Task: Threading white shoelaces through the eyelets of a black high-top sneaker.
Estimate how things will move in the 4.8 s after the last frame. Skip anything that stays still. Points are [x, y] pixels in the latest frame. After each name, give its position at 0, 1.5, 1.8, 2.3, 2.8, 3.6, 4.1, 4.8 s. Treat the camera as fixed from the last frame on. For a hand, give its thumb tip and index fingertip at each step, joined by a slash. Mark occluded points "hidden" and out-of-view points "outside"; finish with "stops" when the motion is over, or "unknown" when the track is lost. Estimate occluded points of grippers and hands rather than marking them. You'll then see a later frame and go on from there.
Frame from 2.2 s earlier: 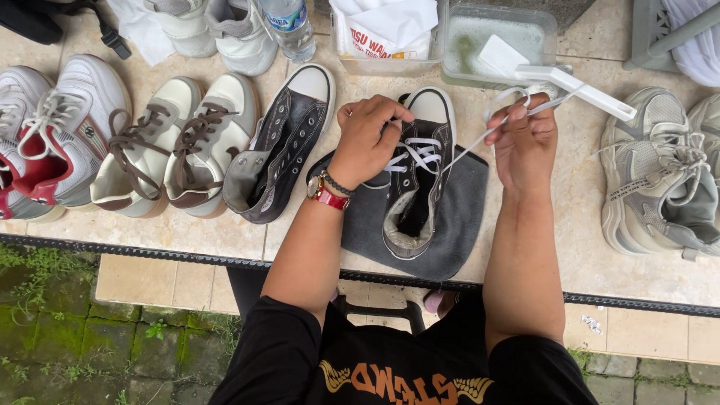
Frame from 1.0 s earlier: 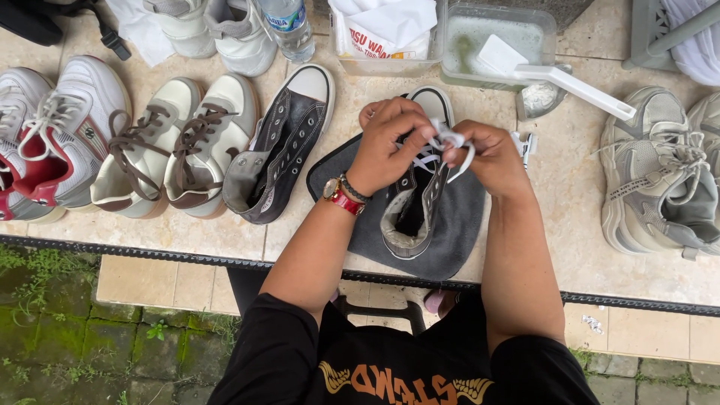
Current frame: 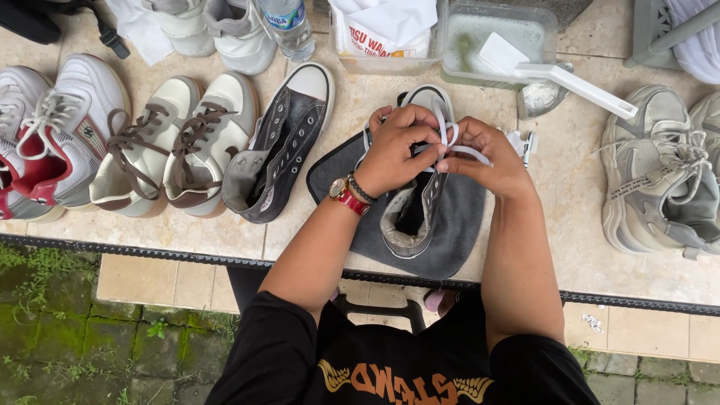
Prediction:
left hand: [441, 148]/[438, 148] [403, 160]/[408, 153] [405, 165]/[406, 160] [418, 174]/[416, 171] [429, 168]/[413, 176] [428, 175]/[419, 174] [428, 177]/[424, 171] [402, 148]/[408, 142]
right hand: [435, 169]/[446, 145] [449, 155]/[453, 145] [443, 178]/[445, 158] [442, 179]/[443, 160] [442, 176]/[440, 162] [438, 166]/[440, 162] [444, 173]/[445, 157] [452, 161]/[461, 149]

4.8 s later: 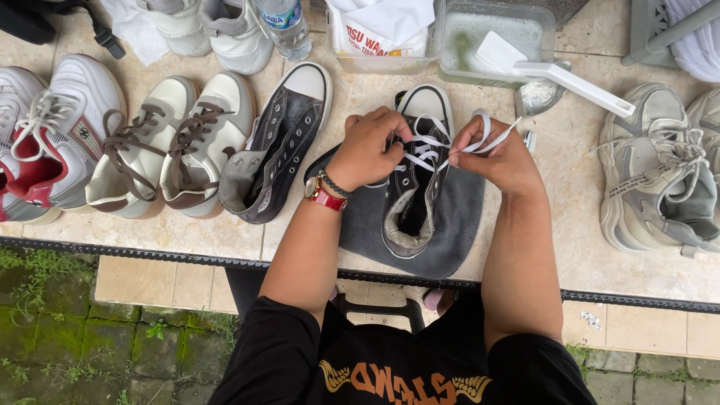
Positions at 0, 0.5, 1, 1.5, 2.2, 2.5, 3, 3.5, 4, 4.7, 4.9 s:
white shoelace: [436, 149] [430, 152] [429, 148] [426, 151] [422, 150] [423, 151] [420, 152] [419, 152] [431, 144] [424, 142] [421, 138]
left hand: [400, 147]/[406, 141] [395, 172]/[391, 171] [394, 152]/[400, 146] [415, 170]/[402, 156] [408, 165]/[391, 168] [395, 152]/[382, 166] [390, 136]/[391, 140] [366, 101]/[377, 91] [440, 150]/[427, 133] [418, 115]/[416, 117] [427, 127]/[424, 116]
right hand: [450, 159]/[459, 147] [472, 132]/[492, 125] [428, 170]/[429, 152] [438, 177]/[437, 179] [440, 178]/[441, 181] [442, 178]/[442, 179] [440, 178]/[438, 179] [465, 129]/[466, 132] [465, 127]/[459, 117] [436, 125]/[456, 103] [422, 140]/[434, 122]

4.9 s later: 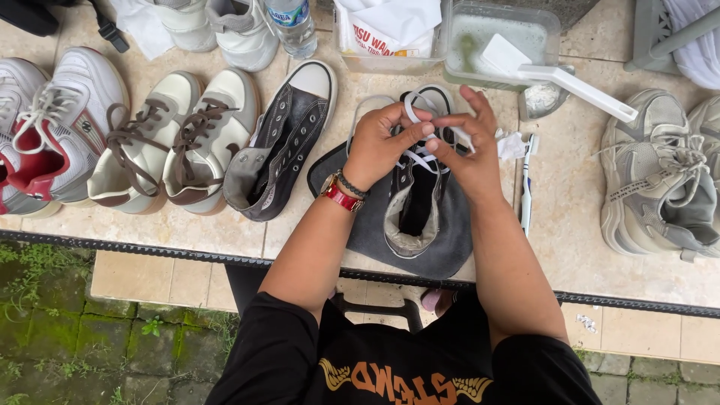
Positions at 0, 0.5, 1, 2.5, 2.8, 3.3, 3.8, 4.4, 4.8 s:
left hand: [432, 127]/[430, 117] [412, 105]/[414, 101] [384, 94]/[389, 88] [427, 125]/[429, 126] [430, 126]/[432, 127] [433, 128]/[433, 131] [435, 162]/[408, 162] [383, 188]/[395, 168] [383, 185]/[401, 178]
right hand: [426, 140]/[438, 122] [469, 120]/[475, 100] [467, 131]/[468, 146] [460, 123]/[512, 87] [430, 141]/[437, 121] [438, 134]/[441, 124] [472, 121]/[474, 120] [472, 137]/[485, 139] [440, 149]/[458, 136]

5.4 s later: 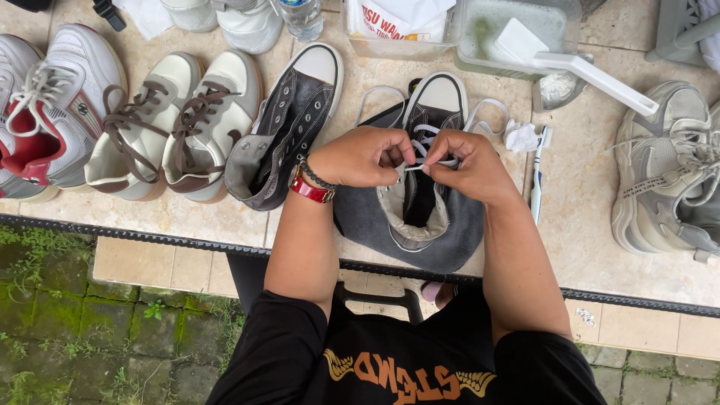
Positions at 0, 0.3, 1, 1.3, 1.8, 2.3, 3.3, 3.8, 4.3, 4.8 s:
white shoelace: [424, 144] [421, 144] [421, 137] [418, 140] [433, 135] [438, 138] [420, 155] [419, 157] [403, 152] [409, 148]
left hand: [391, 175]/[409, 165] [390, 175]/[409, 165] [397, 163]/[405, 156] [400, 142]/[407, 128] [414, 125]/[420, 108] [425, 153]/[422, 151] [394, 148]/[390, 151] [391, 107]/[389, 119] [405, 167]/[395, 159] [400, 169]/[400, 158]
right hand: [428, 167]/[427, 162] [426, 166]/[425, 162] [411, 173]/[414, 157] [412, 172]/[414, 155] [423, 143]/[431, 141] [446, 127]/[450, 124] [434, 166]/[436, 156] [437, 169]/[440, 156] [414, 159]/[405, 150] [442, 146]/[436, 147]

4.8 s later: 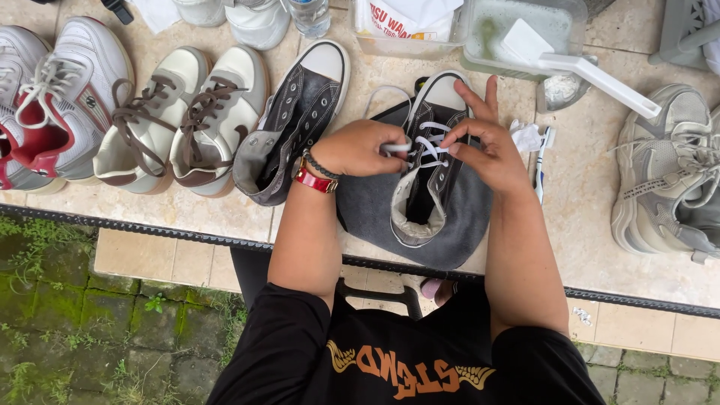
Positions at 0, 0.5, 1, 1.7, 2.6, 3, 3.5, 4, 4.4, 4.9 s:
white shoelace: [425, 145] [425, 145] [420, 143] [421, 140] [468, 171] stops
left hand: [407, 166]/[407, 155] [406, 165]/[404, 163] [397, 148]/[399, 125] [416, 154]/[410, 151] [441, 182]/[422, 186] [432, 162]/[427, 167] [415, 136]/[423, 139] [418, 172]/[421, 145] [411, 159]/[411, 157] [426, 169]/[421, 178]
right hand: [448, 144]/[443, 145] [426, 159]/[423, 156] [425, 159]/[424, 141] [430, 155]/[430, 171] [444, 157]/[439, 167] [446, 156]/[445, 162] [431, 176]/[443, 165] [438, 165]/[441, 167] [430, 200]/[429, 154] [451, 177]/[443, 180]

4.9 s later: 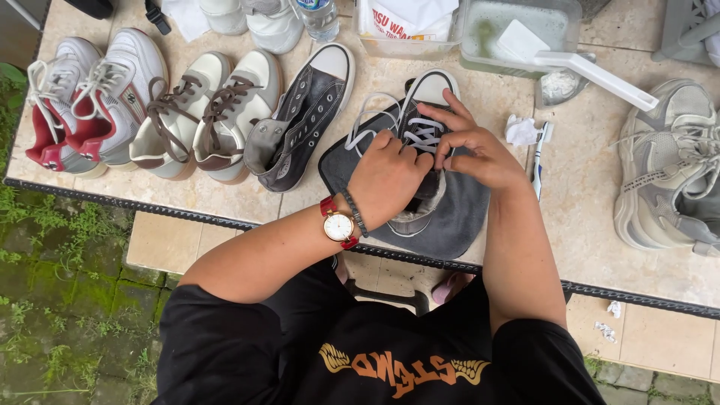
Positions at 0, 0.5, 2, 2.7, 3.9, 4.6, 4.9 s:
left hand: [420, 158]/[415, 166] [403, 150]/[410, 145] [396, 147]/[405, 136] [400, 164]/[411, 165] [414, 177]/[437, 181] [396, 161]/[397, 151] [393, 169]/[397, 155]
right hand: [443, 166]/[435, 168] [451, 171]/[445, 170] [424, 181]/[415, 175] [445, 183]/[446, 173] [446, 175]/[448, 165] [451, 165]/[448, 162] [444, 152]/[443, 142]

